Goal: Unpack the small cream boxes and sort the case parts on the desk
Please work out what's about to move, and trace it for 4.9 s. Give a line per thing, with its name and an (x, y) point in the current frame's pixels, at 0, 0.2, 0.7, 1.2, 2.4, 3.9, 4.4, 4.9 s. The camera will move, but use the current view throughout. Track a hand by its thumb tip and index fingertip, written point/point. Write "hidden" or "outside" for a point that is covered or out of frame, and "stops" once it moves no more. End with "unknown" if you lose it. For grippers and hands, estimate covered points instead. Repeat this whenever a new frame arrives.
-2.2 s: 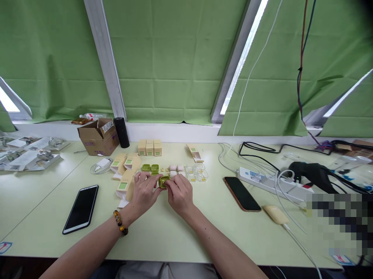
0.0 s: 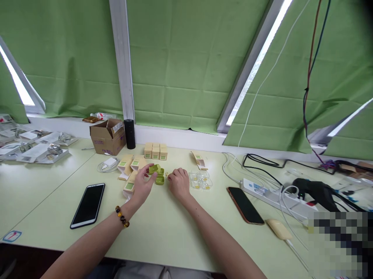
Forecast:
green square cap: (153, 169) (157, 167) (154, 167) (153, 164) (151, 178) hidden (155, 178) (153, 178)
left hand: (157, 173)/(153, 165) (156, 170)/(154, 167) (150, 166)/(154, 170) (150, 167)/(150, 170) (145, 179)/(145, 184) (153, 181)/(155, 186) (152, 176)/(154, 181) (146, 177)/(147, 180)
right hand: (172, 177)/(169, 179) (172, 178)/(169, 180) (167, 189)/(167, 193) (163, 203)/(163, 207) stops

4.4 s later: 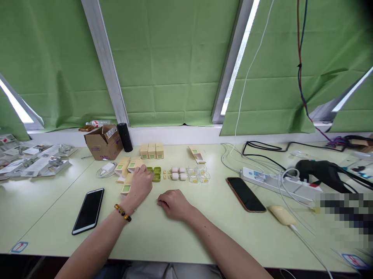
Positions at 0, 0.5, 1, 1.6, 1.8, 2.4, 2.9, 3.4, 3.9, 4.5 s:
small cream box with green label: (160, 148) (160, 148) (160, 148) (160, 148) (160, 148) (160, 148) (160, 150) (167, 155) (165, 182) (167, 182)
left hand: (149, 177)/(151, 181) (143, 178)/(145, 181) (142, 178)/(145, 183) (156, 180)/(156, 183) (156, 179)/(156, 183) (155, 156)/(159, 148) (161, 155)/(161, 153) (165, 155)/(161, 148) (162, 173)/(157, 170) (160, 181)/(170, 182)
right hand: (162, 202)/(161, 205) (162, 202)/(162, 205) (162, 202)/(162, 206) (161, 202)/(161, 205) (161, 203)/(161, 206) (162, 203)/(162, 206) (161, 203)/(161, 205) (165, 194)/(163, 196) (168, 191)/(172, 169) (169, 191)/(170, 172)

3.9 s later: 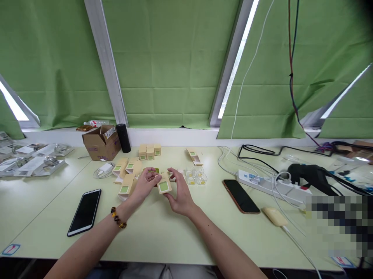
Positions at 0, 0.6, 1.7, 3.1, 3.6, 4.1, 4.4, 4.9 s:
left hand: (161, 175)/(156, 171) (158, 182)/(168, 183) (155, 189)/(161, 186) (154, 192)/(160, 184) (158, 195)/(166, 182) (162, 193)/(163, 184) (163, 192)/(164, 183) (161, 191)/(162, 174)
right hand: (166, 193)/(171, 170) (167, 192)/(169, 173) (165, 190)/(170, 174) (168, 190)/(167, 172) (169, 191)/(169, 173) (180, 177)/(178, 170) (182, 180)/(170, 179) (181, 183)/(168, 184)

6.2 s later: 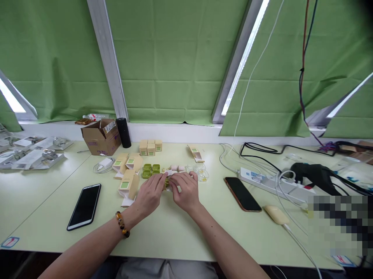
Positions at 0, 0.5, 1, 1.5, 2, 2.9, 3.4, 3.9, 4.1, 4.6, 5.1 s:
small cream box with green label: (166, 179) (166, 181) (158, 172) (154, 166) (161, 174) (166, 177) stops
clear case with green cap: (167, 183) (172, 178) (176, 174) (171, 187) stops
left hand: (159, 186)/(168, 172) (159, 187)/(171, 175) (151, 179)/(158, 163) (153, 172)/(149, 161) (153, 172)/(161, 170) (163, 186)/(161, 169) (162, 184)/(161, 169) (163, 188)/(161, 170) (163, 191)/(161, 170) (164, 185)/(168, 173) (165, 185)/(162, 171)
right hand: (173, 181)/(170, 180) (171, 182)/(169, 184) (182, 169)/(183, 172) (175, 183)/(171, 185) (173, 177)/(170, 172) (171, 177)/(170, 170) (169, 179)/(171, 169) (170, 178)/(172, 169) (173, 175)/(173, 169) (172, 175)/(170, 170) (173, 174)/(167, 176)

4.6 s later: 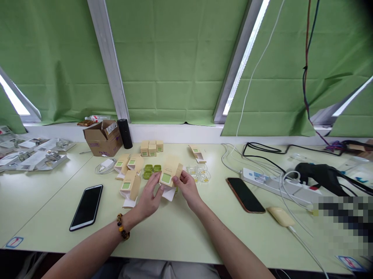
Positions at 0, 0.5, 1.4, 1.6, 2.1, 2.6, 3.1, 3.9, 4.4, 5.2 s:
small cream box with green label: (168, 176) (169, 175) (172, 178) (171, 179) (169, 178) (167, 183) (169, 192) (165, 181) (146, 164) hidden
left hand: (165, 185)/(169, 174) (166, 186)/(163, 172) (163, 181)/(165, 177) (165, 180)/(164, 180) (164, 181)/(159, 183) (160, 181)/(158, 178) (155, 183)/(157, 187) (157, 184)/(155, 185) (139, 166)/(133, 172) unknown
right hand: (173, 176)/(172, 171) (174, 175)/(168, 176) (177, 172)/(173, 174) (175, 174)/(171, 177) (174, 175)/(170, 178) (176, 180)/(176, 176) (177, 180)/(176, 178) (177, 181)/(177, 180) (181, 177)/(176, 177) (179, 176)/(174, 179)

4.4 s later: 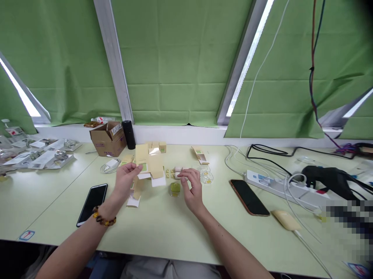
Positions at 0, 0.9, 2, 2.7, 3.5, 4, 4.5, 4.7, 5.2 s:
small cream box with green label: (150, 164) hidden (118, 185) stops
clear case with green cap: (175, 189) (175, 189) (175, 189) (172, 176) (171, 175) (167, 174) (165, 174) (167, 176) (172, 175)
right hand: (183, 177)/(178, 178) (182, 177)/(176, 180) (189, 173)/(186, 171) (179, 183)/(178, 171) (172, 184)/(175, 172) (172, 184)/(176, 172) (173, 185)/(177, 170) (171, 187)/(174, 172) (181, 176)/(180, 173)

